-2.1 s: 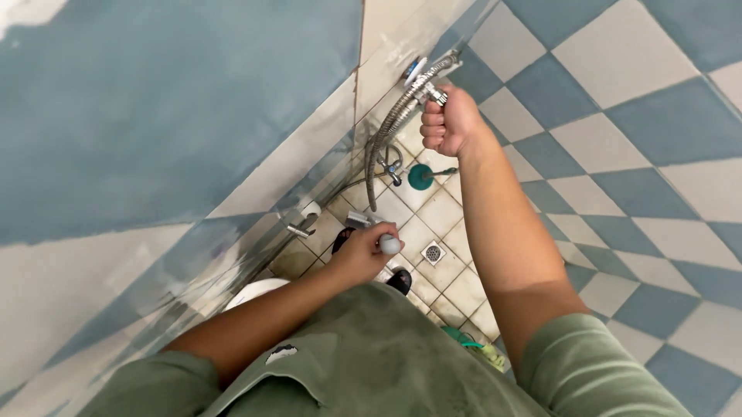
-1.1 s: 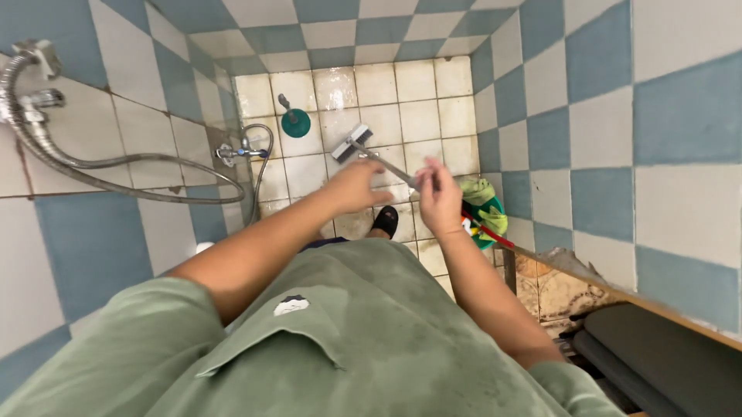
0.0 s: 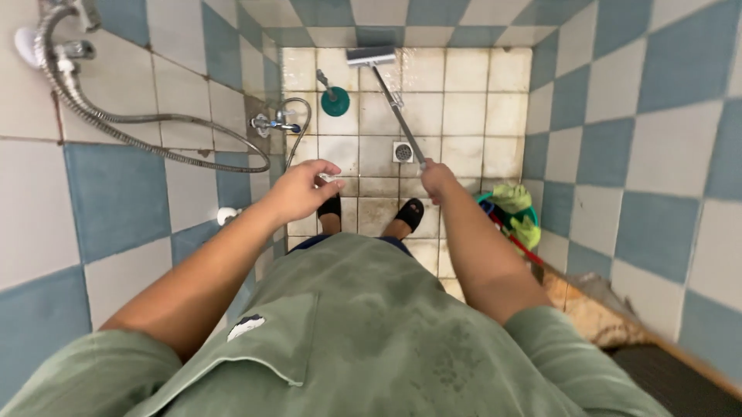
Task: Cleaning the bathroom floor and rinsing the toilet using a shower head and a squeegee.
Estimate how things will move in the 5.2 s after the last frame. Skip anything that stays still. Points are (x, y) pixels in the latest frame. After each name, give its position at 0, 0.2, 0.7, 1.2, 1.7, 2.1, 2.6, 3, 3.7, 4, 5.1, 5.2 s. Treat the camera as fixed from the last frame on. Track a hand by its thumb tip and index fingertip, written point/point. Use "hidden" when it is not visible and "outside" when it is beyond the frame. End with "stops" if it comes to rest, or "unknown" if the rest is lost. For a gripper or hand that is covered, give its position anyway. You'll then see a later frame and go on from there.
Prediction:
long-handled floor squeegee brush: (395, 108) (409, 158) (416, 180) (504, 119) (445, 181) (480, 188) (467, 189) (407, 196) (473, 344) (500, 342) (413, 172) (412, 195)
left hand: (343, 185)/(338, 173) (338, 173)/(335, 161) (320, 165)/(322, 155) (346, 146)/(347, 140) (372, 146)/(370, 137) (392, 132)/(389, 122) (428, 92)/(430, 87) (432, 75)/(434, 72) (508, 184)/(512, 177) (551, 227)/(551, 221) (510, 257)/(508, 258) (513, 254)/(512, 254)
right hand: (431, 173)/(427, 160) (442, 235)/(444, 226) (416, 274)/(421, 267) (482, 161)/(488, 154) (429, 257)/(430, 249) (463, 263)/(465, 254) (423, 238)/(431, 232) (360, 262)/(365, 260) (406, 346)/(409, 347) (457, 324)/(459, 326) (387, 58)/(376, 27) (388, 83)/(380, 50)

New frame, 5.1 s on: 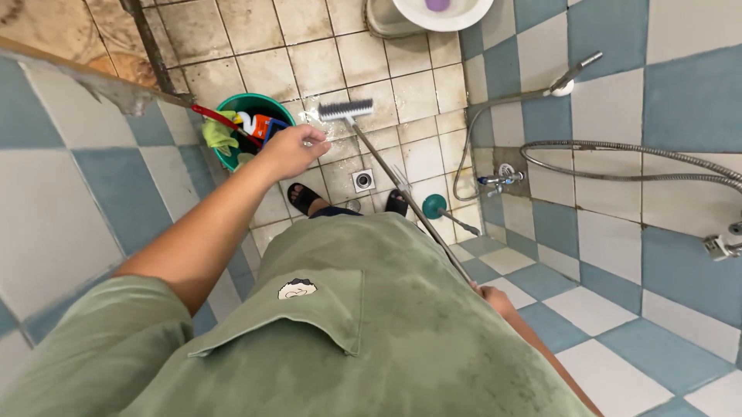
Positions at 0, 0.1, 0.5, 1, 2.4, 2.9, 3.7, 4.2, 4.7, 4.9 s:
long-handled floor squeegee brush: (400, 188) (402, 168) (397, 72) (439, 133) (406, 130) (360, 136) (476, 126) (482, 149) (502, 152) (498, 136)
left hand: (329, 147)/(321, 141) (325, 152)/(315, 146) (342, 182)/(331, 180) (417, 226)/(403, 221) (390, 228)/(375, 222) (310, 201)/(304, 193) (406, 174)/(395, 165) (455, 183)/(440, 175) (474, 178)/(460, 169) (452, 181)/(438, 173)
right hand: (470, 282)/(478, 298) (470, 266)/(477, 286) (446, 134)/(446, 147) (496, 183)/(504, 203) (463, 178)/(468, 192) (425, 199)/(436, 223) (493, 208)/(491, 224) (494, 230)/(488, 241) (518, 227)/(512, 242) (501, 204)/(492, 209)

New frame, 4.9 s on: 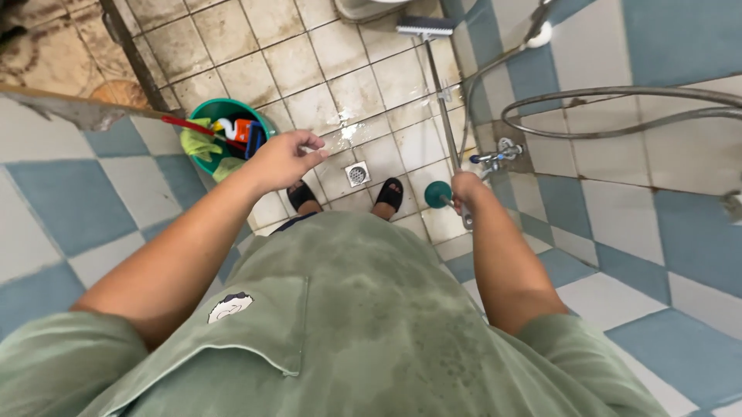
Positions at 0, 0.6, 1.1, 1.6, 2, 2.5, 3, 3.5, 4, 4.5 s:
long-handled floor squeegee brush: (442, 102) (403, 211) (436, 178) (418, 203) (360, 232) (389, 220) (405, 217) (390, 236) (406, 221) (345, 274)
left hand: (326, 155)/(320, 149) (297, 153)/(295, 147) (286, 205)/(283, 195) (288, 206)/(288, 196) (301, 181)/(303, 173) (305, 194)/(306, 185) (292, 208)/(292, 198) (317, 211)/(317, 200) (307, 217)/(306, 207) (332, 217)/(336, 207)
right hand: (457, 180)/(450, 187) (399, 287)/(390, 302) (427, 210)/(426, 208) (405, 255)/(410, 244) (336, 304)/(344, 293) (365, 285)/(356, 294) (381, 279)/(377, 277) (382, 306)/(370, 317) (378, 286)/(367, 293) (310, 353)/(291, 365)

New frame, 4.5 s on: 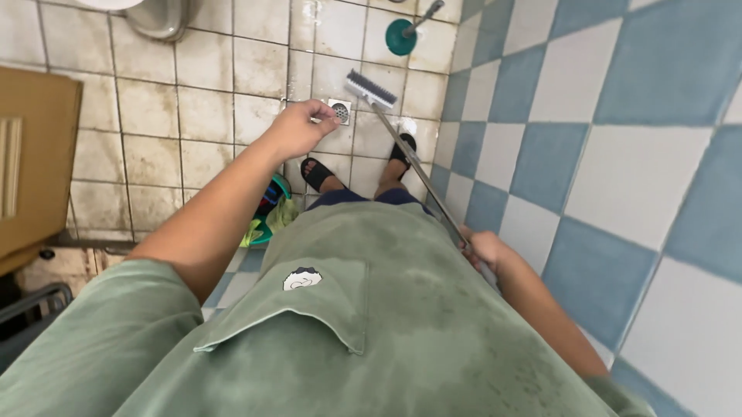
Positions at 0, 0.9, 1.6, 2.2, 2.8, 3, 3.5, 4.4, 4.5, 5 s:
long-handled floor squeegee brush: (412, 159) (397, 156) (362, 84) (338, 160) (337, 147) (351, 106) (361, 155) (359, 66) (370, 59) (364, 29)
left hand: (338, 124)/(332, 118) (298, 135)/(292, 131) (246, 106)/(242, 107) (330, 232)/(327, 236) (368, 249)/(363, 253) (361, 242)/(356, 245) (366, 261)/(361, 264) (312, 209)/(305, 214) (308, 203)/(301, 209) (273, 184)/(265, 182)
right hand: (462, 227)/(461, 248) (405, 194)/(404, 190) (455, 114)/(456, 129) (389, 77)/(388, 71) (375, 46)/(369, 62) outside (383, 66)/(385, 41) outside outside (439, 48)/(447, 65)

